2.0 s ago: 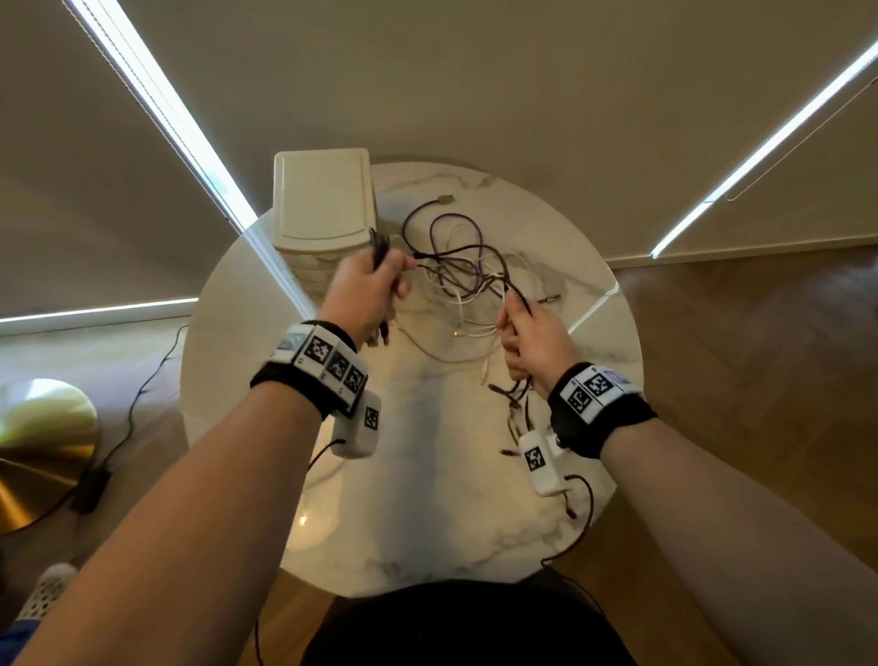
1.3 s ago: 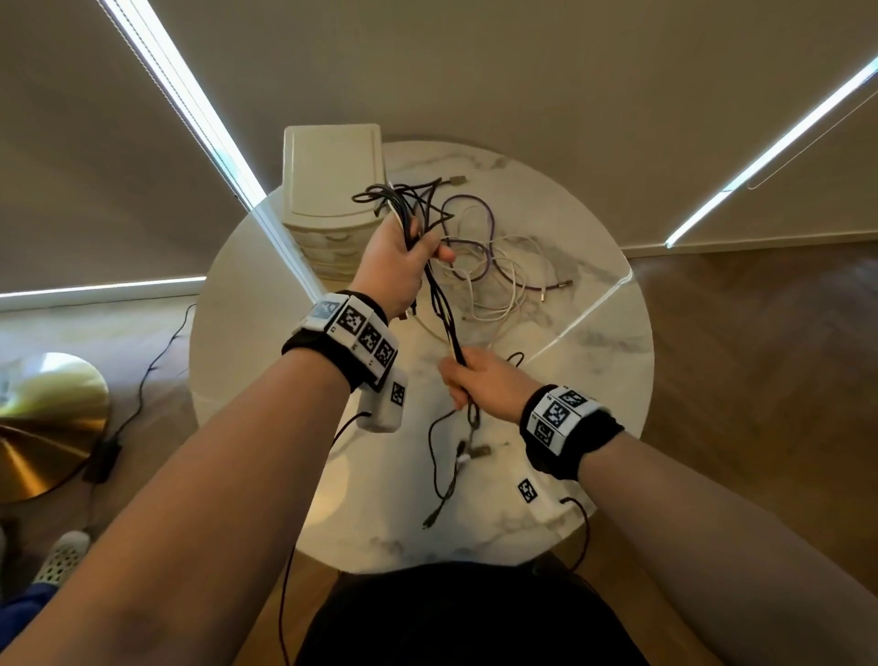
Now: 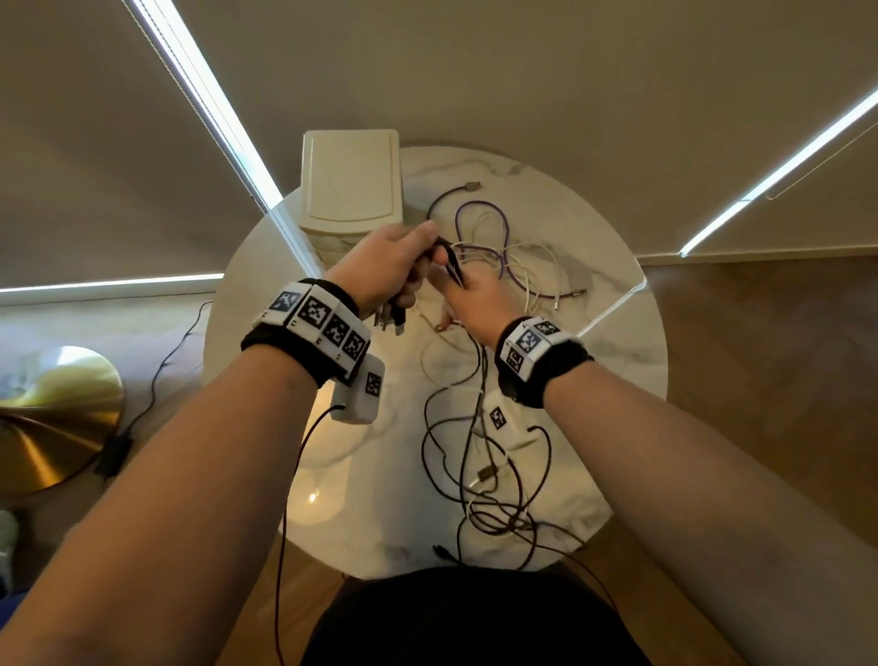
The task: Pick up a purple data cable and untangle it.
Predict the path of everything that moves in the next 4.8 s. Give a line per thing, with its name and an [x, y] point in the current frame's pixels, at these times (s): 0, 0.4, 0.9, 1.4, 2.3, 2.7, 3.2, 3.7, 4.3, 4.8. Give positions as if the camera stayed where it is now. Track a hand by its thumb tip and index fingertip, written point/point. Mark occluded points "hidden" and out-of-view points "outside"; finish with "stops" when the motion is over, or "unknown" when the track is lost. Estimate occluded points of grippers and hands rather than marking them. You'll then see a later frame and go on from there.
bundle of mostly black cables: [473, 378] [447, 354] [435, 354] [438, 397] [453, 399] [459, 408] [468, 408] [458, 391] [461, 397] [475, 407]
pale cable with pink plug: hidden [469, 350] [465, 347] [416, 304] [451, 265] [457, 275] [478, 249] [462, 252] [480, 135] [515, 121]
left hand: [433, 220]/[440, 259] [398, 190]/[429, 215] [367, 172]/[400, 191] [374, 230]/[380, 270] [411, 232]/[421, 255] [439, 255]/[452, 281] [455, 251]/[460, 294] [368, 207]/[381, 227] [424, 232]/[431, 248] [467, 248]/[466, 253]
right hand: [428, 263]/[439, 299] [428, 370]/[431, 390] [420, 414]/[436, 431] [443, 320]/[438, 316] [471, 250]/[465, 252] [463, 266]/[454, 266] [456, 265]/[472, 242] [517, 310]/[519, 316] [523, 178]/[504, 183] [484, 193]/[473, 207]

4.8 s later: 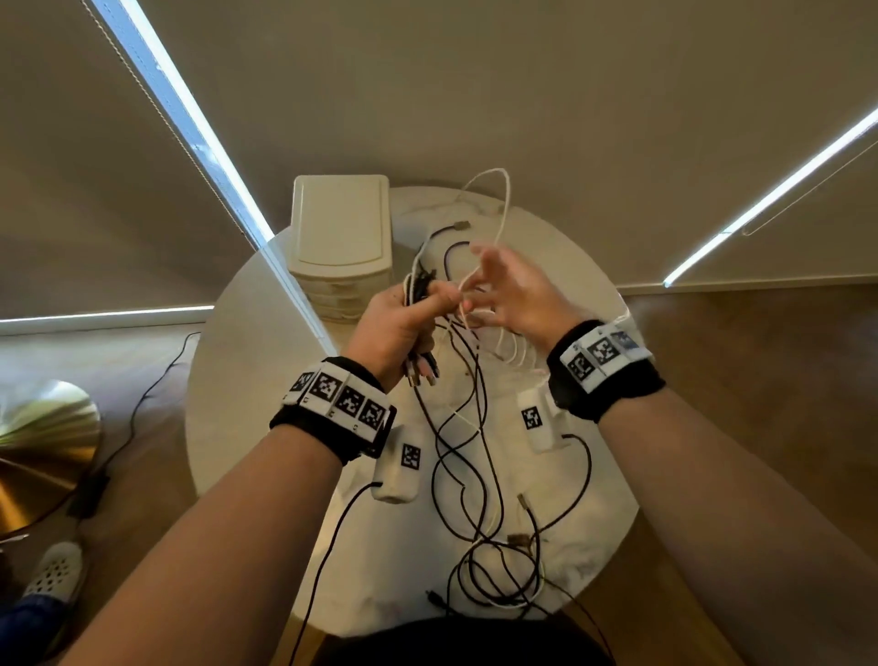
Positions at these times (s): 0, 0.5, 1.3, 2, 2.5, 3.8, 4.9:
bundle of mostly black cables: [464, 460] [453, 458] [442, 458] [461, 432] [458, 410] [456, 390] [457, 367]
pale cable with pink plug: [501, 178] [448, 253] [437, 412] hidden hidden hidden hidden
left hand: [455, 298]/[454, 302] [367, 264]/[389, 285] [371, 257]/[405, 288] [421, 270]/[433, 304] [409, 249]/[433, 275] [367, 208]/[390, 221] [458, 313]/[455, 297]
right hand: [471, 247]/[461, 257] [527, 283]/[515, 311] [488, 492]/[492, 497] [416, 310]/[431, 330] [427, 447]/[437, 453] [464, 478]/[474, 493] [445, 435]/[458, 448]

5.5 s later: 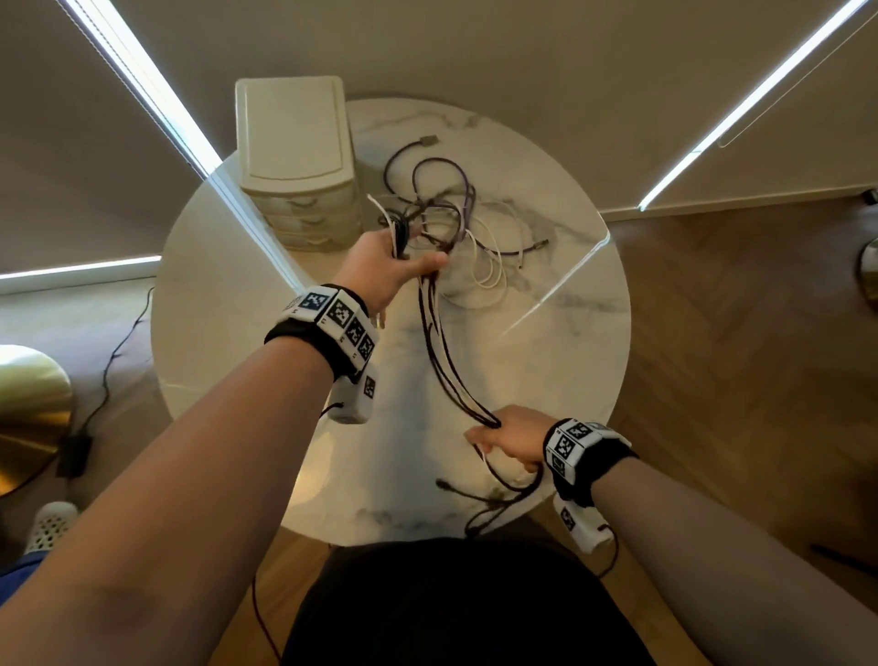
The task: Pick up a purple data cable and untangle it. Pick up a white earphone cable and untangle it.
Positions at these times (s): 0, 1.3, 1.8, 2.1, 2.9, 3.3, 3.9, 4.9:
bundle of mostly black cables: [436, 336] [438, 361] [426, 364] [438, 355] [447, 346] [444, 353] [447, 345] [451, 347]
purple data cable: [444, 185] [444, 185] [444, 185] [444, 185] [444, 185] [451, 184] [431, 135] [469, 115]
left hand: [443, 250]/[428, 233] [409, 174]/[419, 211] [387, 196]/[393, 226] [374, 191]/[379, 210] [386, 212]/[398, 221] [386, 225]/[395, 230] [425, 200]/[420, 200] [408, 173]/[407, 183]
right hand: [467, 429]/[489, 449] [402, 267]/[413, 294] [408, 335]/[428, 364] [503, 265]/[497, 275] [542, 258]/[537, 253] [513, 267]/[524, 259] [461, 172]/[463, 181] [472, 185]/[466, 184]

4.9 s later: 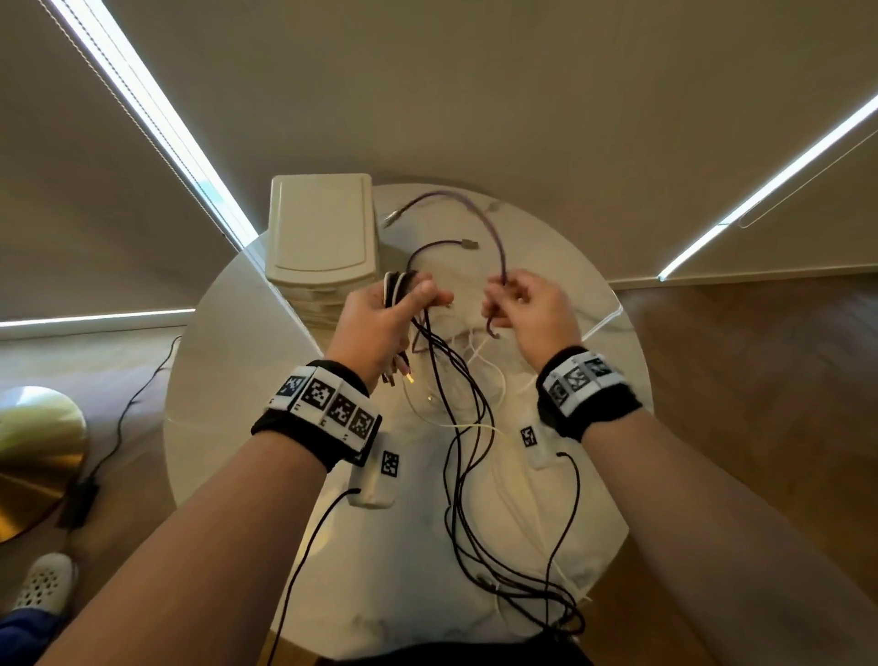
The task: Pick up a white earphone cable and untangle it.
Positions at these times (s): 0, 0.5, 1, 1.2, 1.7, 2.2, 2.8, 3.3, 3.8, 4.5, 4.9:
bundle of mostly black cables: [464, 460] [474, 482] [467, 455] [471, 471] [473, 474] [467, 463] [474, 467] [468, 494] [468, 471] [450, 413] [462, 466]
purple data cable: [491, 236] [507, 210] [513, 309] [545, 230] [485, 178] [487, 201] [478, 256] [447, 307] [451, 290] [450, 310] [461, 219]
left hand: [429, 283]/[427, 288] [482, 309]/[488, 316] [436, 254]/[443, 272] [470, 323]/[463, 300] [458, 294]/[456, 299] [426, 269]/[432, 287] [421, 291]/[434, 310] [446, 301]/[463, 327] [451, 280]/[451, 320] [313, 203]/[351, 210] [433, 282]/[444, 294]
right hand: [492, 288]/[486, 285] [503, 229]/[489, 240] [495, 360]/[485, 355] [520, 271]/[510, 276] [475, 299]/[465, 287] [530, 242]/[510, 239] [505, 266]/[495, 278] [434, 348]/[440, 357] [443, 301]/[438, 290] [513, 386]/[516, 391] [499, 251]/[481, 275]

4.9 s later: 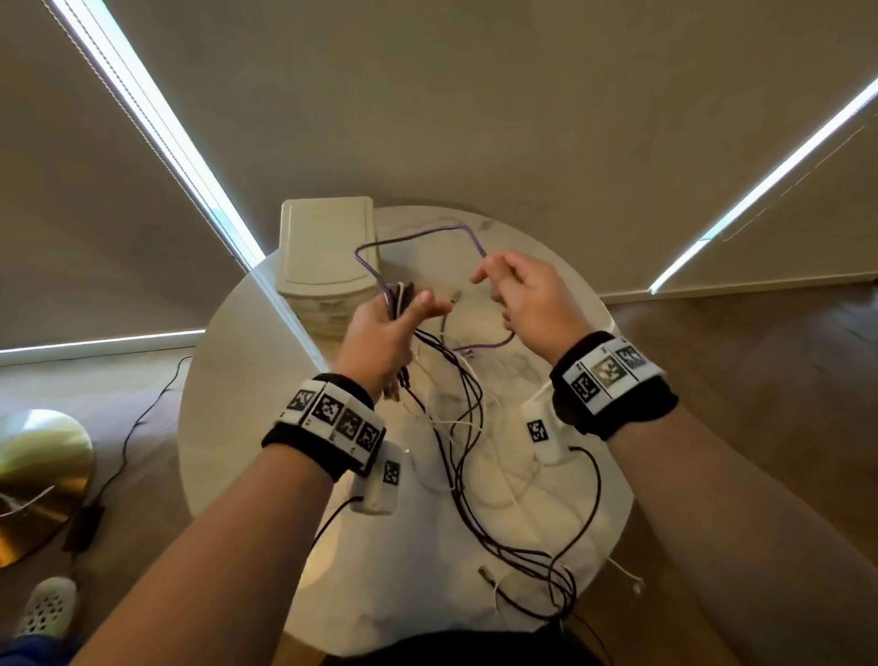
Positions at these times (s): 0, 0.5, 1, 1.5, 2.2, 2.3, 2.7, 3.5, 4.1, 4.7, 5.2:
bundle of mostly black cables: [460, 453] [452, 449] [438, 456] [445, 453] [420, 386] [423, 396] [427, 368] [406, 368] [422, 401] [424, 358] [418, 383]
purple data cable: [453, 231] [413, 297] [414, 324] [486, 402] [427, 400] [430, 410] [427, 375] [413, 382] [440, 422] [427, 365] [423, 396]
left hand: [429, 287]/[440, 299] [375, 256]/[375, 257] [369, 277]/[367, 283] [367, 269]/[378, 325] [278, 214]/[328, 235] [284, 227]/[333, 242] [258, 202]/[306, 211] [258, 153]/[296, 174] [368, 218]/[398, 241] [344, 208]/[378, 236] [331, 215]/[364, 235]
right hand: [487, 258]/[473, 280] [473, 370]/[482, 389] [516, 374]/[508, 407] [478, 408]/[504, 404] [443, 460]/[461, 473] [452, 477]/[466, 491] [471, 431]/[481, 422] [455, 508]/[470, 505] [403, 379]/[457, 304] [413, 384]/[426, 387] [431, 454]/[436, 456]

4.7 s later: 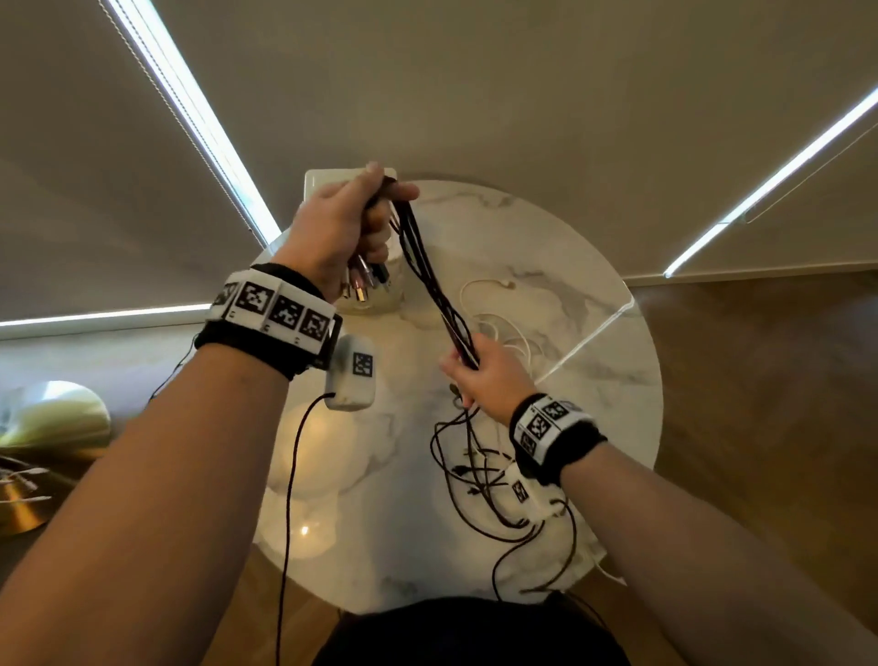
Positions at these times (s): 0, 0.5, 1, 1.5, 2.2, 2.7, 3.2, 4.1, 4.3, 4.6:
bundle of mostly black cables: [456, 330] [446, 355] [463, 343] [424, 406] [431, 384] [431, 362] [438, 376] [448, 379] stops
purple data cable: [458, 336] [452, 368] [458, 363] [396, 453] [421, 468] [434, 440] stops
white earphone cable: [497, 319] [497, 319] [497, 319] [497, 319] [489, 273] [470, 175] [501, 240] [506, 223] [500, 225] [515, 205]
left hand: [382, 173]/[413, 204] [366, 182]/[396, 204] [346, 172]/[368, 186] [385, 230]/[401, 244] [372, 246]/[390, 257] [379, 254]/[396, 265] [383, 257]/[400, 269] [392, 267]/[408, 280] [392, 267]/[410, 282] [426, 275]/[427, 290]
right hand: [442, 356]/[453, 360] [456, 426]/[460, 429] [461, 404]/[464, 417] [451, 430]/[465, 450] [488, 326]/[496, 324] [510, 219]/[506, 213] [513, 260]/[518, 259] [548, 227]/[539, 211] [555, 216]/[537, 213] [589, 159]/[556, 142]

